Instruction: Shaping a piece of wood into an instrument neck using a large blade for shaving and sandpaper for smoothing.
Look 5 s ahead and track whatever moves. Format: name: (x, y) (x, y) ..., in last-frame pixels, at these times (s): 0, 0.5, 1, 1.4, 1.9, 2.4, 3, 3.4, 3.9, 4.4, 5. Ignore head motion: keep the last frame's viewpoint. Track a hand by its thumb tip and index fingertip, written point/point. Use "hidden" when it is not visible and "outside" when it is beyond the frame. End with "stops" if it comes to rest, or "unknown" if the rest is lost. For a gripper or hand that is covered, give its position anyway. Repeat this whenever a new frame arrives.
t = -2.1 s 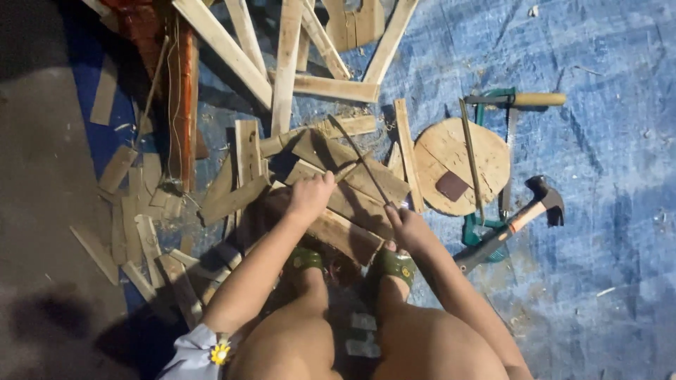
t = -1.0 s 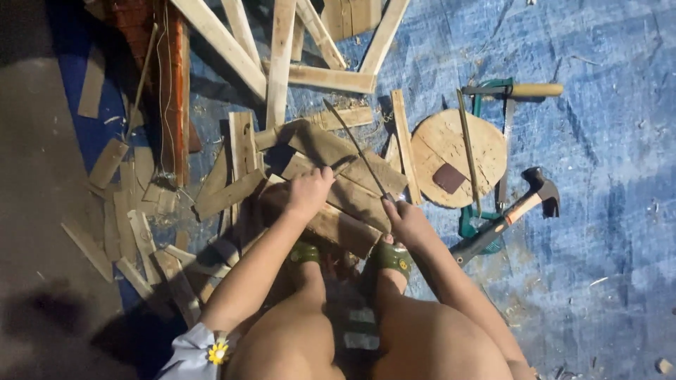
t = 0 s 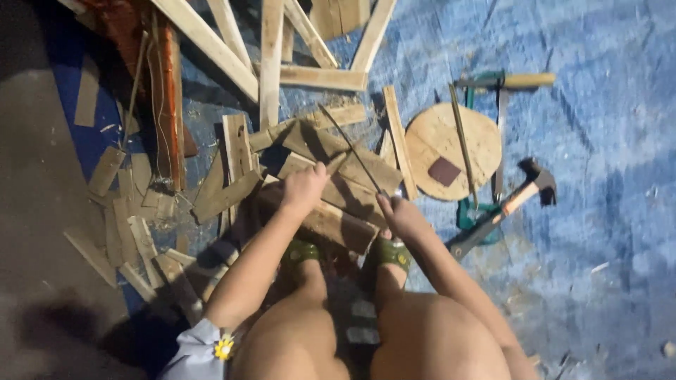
long curved machete blade: (369, 173) (367, 173) (372, 175) (375, 166) (366, 175) (367, 174) (385, 144) (363, 173) (383, 162) (372, 167) (368, 175)
right hand: (377, 197)/(389, 214) (380, 200)/(387, 219) (383, 203)/(392, 217) (387, 197)/(391, 210) (378, 203)/(381, 217) (377, 202)/(389, 215) (394, 189)/(395, 197) (374, 200)/(383, 209) (383, 190)/(390, 196) (380, 194)/(386, 204) (376, 203)/(381, 218)

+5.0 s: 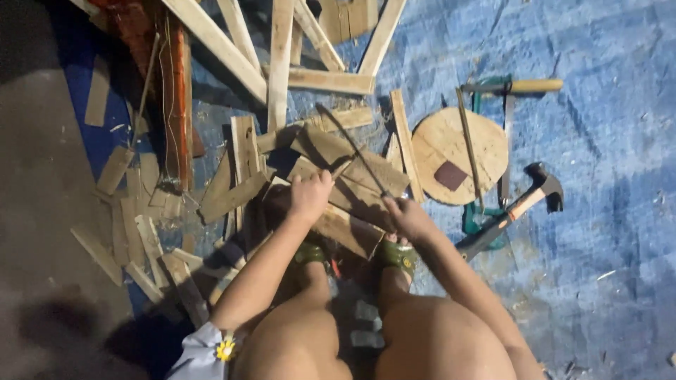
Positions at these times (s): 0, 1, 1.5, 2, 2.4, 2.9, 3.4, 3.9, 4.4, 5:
long curved machete blade: (373, 175) (373, 177) (378, 156) (380, 160) (372, 182) (372, 180) (372, 178) (372, 174) (369, 177) (371, 164)
right hand: (380, 203)/(386, 218) (379, 203)/(389, 218) (390, 185)/(395, 198) (392, 192)/(395, 199) (386, 208)/(393, 217) (385, 210)/(394, 221) (387, 207)/(390, 219) (385, 202)/(390, 215) (380, 202)/(387, 222) (385, 199)/(389, 214)

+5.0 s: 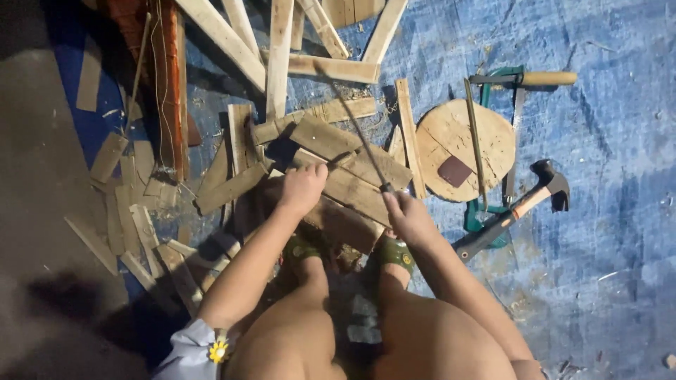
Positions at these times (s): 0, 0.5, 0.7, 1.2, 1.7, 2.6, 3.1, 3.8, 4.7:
long curved machete blade: (373, 160) (379, 158) (381, 176) (385, 160) (371, 174) (375, 171) (371, 178) (376, 171) (370, 173)

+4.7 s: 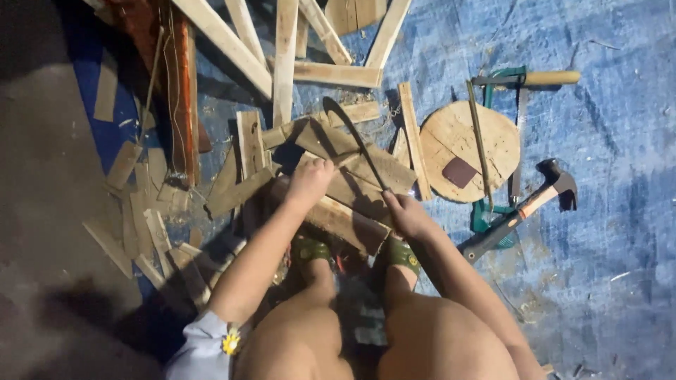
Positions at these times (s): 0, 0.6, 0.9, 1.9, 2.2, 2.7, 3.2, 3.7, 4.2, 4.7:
long curved machete blade: (374, 169) (373, 167) (377, 153) (376, 170) (401, 141) (393, 159) (376, 165) (377, 172) (395, 154) (386, 165)
right hand: (383, 194)/(387, 208) (384, 192)/(388, 209) (392, 188)/(394, 205) (387, 199)/(392, 213) (407, 186)/(406, 200) (394, 194)/(402, 208) (385, 194)/(388, 208) (390, 198)/(393, 213) (401, 192)/(402, 198) (394, 193)/(396, 202)

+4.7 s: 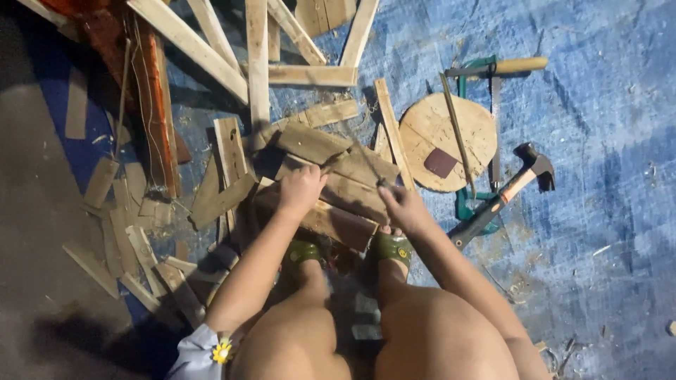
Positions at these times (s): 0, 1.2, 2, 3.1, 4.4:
long curved machete blade: (370, 165) (363, 172) (361, 163) (383, 149) (364, 170)
short flat wood piece: (330, 165) (327, 167) (330, 164) (310, 152) (317, 153)
left hand: (326, 179)/(311, 174) (325, 177)/(310, 176) (327, 175)/(312, 172) (315, 161)/(298, 160) (317, 164)/(302, 160)
right hand: (380, 191)/(383, 200) (375, 199)/(383, 212) (373, 191)/(380, 207) (385, 209)/(391, 195) (376, 212)/(383, 198)

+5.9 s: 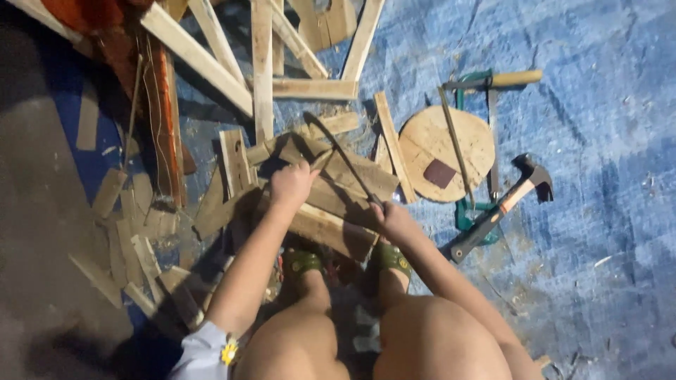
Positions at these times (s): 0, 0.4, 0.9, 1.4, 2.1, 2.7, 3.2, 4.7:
long curved machete blade: (359, 179) (365, 152) (360, 170) (355, 173) (357, 171) (358, 180) (352, 178) (355, 184)
short flat wood piece: (317, 164) (317, 162) (321, 165) (322, 168) (324, 167) (323, 171) (320, 173) (305, 194)
left hand: (316, 175)/(301, 172) (317, 173)/(299, 173) (318, 177)/(303, 174) (320, 178)/(306, 174) (323, 178)/(309, 176) (324, 178)/(310, 176) (320, 182)/(305, 184) (285, 187)/(272, 185)
right hand: (374, 206)/(381, 217) (377, 195)/(386, 196) (374, 197)/(380, 213) (369, 202)/(380, 210) (370, 199)/(379, 210) (373, 205)/(380, 214) (365, 207)/(382, 212) (388, 220)/(399, 216)

